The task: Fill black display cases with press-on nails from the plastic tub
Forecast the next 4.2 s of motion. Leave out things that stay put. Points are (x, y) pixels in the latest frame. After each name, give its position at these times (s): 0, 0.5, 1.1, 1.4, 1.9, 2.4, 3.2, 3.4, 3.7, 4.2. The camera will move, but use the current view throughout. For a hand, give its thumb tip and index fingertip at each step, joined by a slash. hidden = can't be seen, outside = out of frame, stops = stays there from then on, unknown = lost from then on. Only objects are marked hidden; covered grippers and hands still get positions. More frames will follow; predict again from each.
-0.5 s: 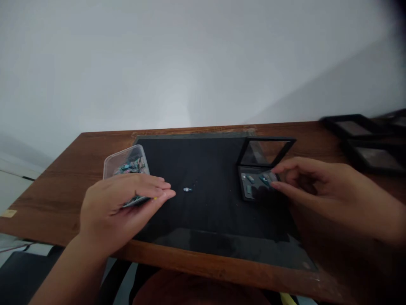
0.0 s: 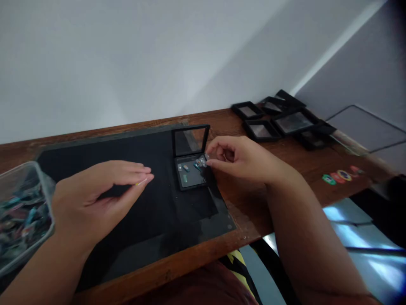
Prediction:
yellow-tipped press-on nail: (111, 214) (157, 195) (155, 196) (157, 197) (163, 201) (166, 208) (173, 205) (173, 201) (176, 197) (178, 202)
left hand: (145, 173)/(147, 177) (165, 188)/(162, 195) (167, 186)/(163, 195) (169, 189)/(163, 197) (176, 194)/(166, 202) (169, 196)/(163, 207) (172, 195)/(174, 187) (175, 197)/(173, 188) (175, 197)/(174, 189) (178, 202)/(181, 194)
right hand: (207, 163)/(209, 158) (196, 182)/(193, 174) (197, 184)/(193, 172) (194, 185)/(193, 177) (179, 217)/(174, 206) (169, 214)/(172, 207) (173, 215)/(175, 207) (172, 208)/(177, 204) (174, 200)/(180, 197) (176, 207)/(181, 198)

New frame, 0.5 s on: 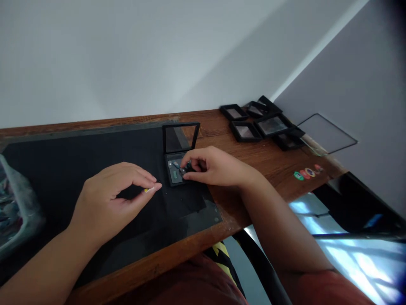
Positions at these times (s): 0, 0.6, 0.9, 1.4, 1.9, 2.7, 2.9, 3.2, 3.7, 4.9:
yellow-tipped press-on nail: (147, 191) (145, 192) (147, 193) (153, 197) (156, 203) (163, 200) (163, 195) (167, 192) (169, 197) (180, 174)
left hand: (156, 184)/(152, 191) (157, 182)/(153, 190) (160, 185)/(153, 192) (166, 189)/(156, 197) (159, 192)/(152, 203) (162, 191)/(165, 182) (165, 192)/(164, 183) (166, 193)/(164, 184) (168, 198)/(171, 189) (186, 181)/(179, 171)
right hand: (186, 178)/(183, 171) (187, 181)/(183, 169) (184, 181)/(183, 173) (169, 211)/(165, 201) (159, 209)/(162, 202) (163, 209)/(165, 202) (163, 202)/(167, 198) (165, 194)/(170, 192) (167, 201)/(171, 193) (199, 157)/(195, 151)

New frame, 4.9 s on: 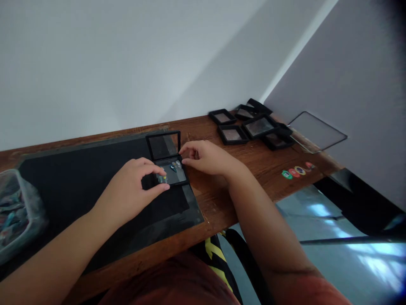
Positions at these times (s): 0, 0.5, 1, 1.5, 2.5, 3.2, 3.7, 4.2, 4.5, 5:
yellow-tipped press-on nail: (164, 179) (168, 175) (164, 172) (173, 175) (170, 177) (174, 178) (172, 176) (173, 177) (174, 175) hidden
left hand: (169, 184)/(164, 176) (174, 179)/(169, 173) (167, 175)/(163, 168) (175, 180)/(171, 173) (173, 182)/(169, 176) (177, 183)/(172, 179) (175, 181)/(170, 176) (176, 181)/(170, 174) (161, 172)/(161, 168) (168, 178)/(168, 183)
right hand: (184, 162)/(181, 157) (181, 168)/(178, 162) (175, 172)/(172, 166) (179, 168)/(176, 161) (181, 170)/(176, 160) (178, 175)/(175, 164) (177, 174)/(175, 164) (177, 173)/(175, 163) (181, 173)/(178, 165) (181, 173)/(182, 168)

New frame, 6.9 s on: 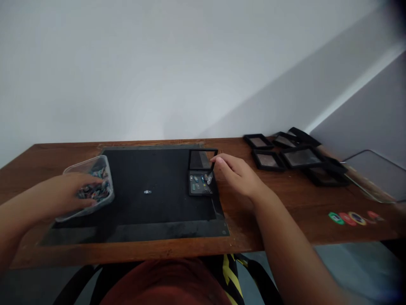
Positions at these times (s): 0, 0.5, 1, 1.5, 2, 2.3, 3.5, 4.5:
dark teal press-on nail: hidden (94, 173) (124, 162) (202, 179) (197, 177) (199, 178) (203, 184) (184, 168)
left hand: (93, 195)/(102, 182) (97, 174)/(98, 174) (133, 169)/(133, 168) (212, 184)/(212, 187) (210, 180)/(212, 183) (209, 180)/(214, 184) (213, 185)/(217, 195) (195, 169)/(197, 174)
right hand: (216, 158)/(211, 164) (214, 161)/(209, 166) (210, 166)/(209, 167) (209, 192)/(205, 172) (205, 191)/(200, 178) (206, 193)/(204, 180) (216, 185)/(219, 184) (212, 180)/(217, 179)

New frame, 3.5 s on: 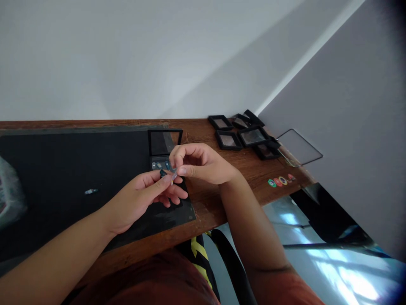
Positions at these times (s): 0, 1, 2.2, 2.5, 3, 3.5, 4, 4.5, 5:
dark teal press-on nail: (163, 174) (137, 155) (135, 154) (131, 152) (130, 151) (129, 152) (133, 153) (129, 151) (129, 152)
silver press-on nail: (174, 175) (177, 167) (177, 171) (177, 173) (177, 173) (173, 174) (180, 179) (190, 190) (179, 167)
left hand: (175, 174)/(180, 183) (152, 155)/(156, 162) (149, 156)/(154, 160) (145, 153)/(151, 157) (145, 153)/(148, 157) (144, 152)/(148, 156) (148, 154)/(151, 159) (146, 153)/(145, 156) (145, 153)/(146, 157)
right hand: (177, 174)/(182, 172) (175, 167)/(181, 165) (178, 170)/(176, 170) (178, 175)/(178, 171) (179, 176)/(178, 171) (174, 170)/(175, 175) (178, 173)/(180, 176) (186, 180)/(191, 188) (176, 162)/(180, 167)

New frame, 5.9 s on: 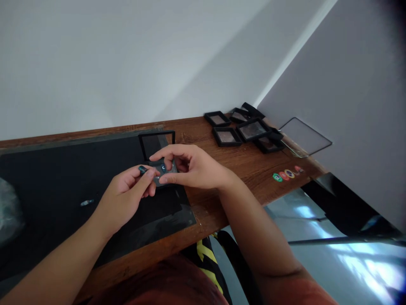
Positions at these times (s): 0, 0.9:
dark teal press-on nail: (143, 169) (29, 154)
left hand: (156, 169)/(155, 184) (57, 152)/(71, 163)
right hand: (159, 184)/(151, 162) (159, 173)/(165, 173)

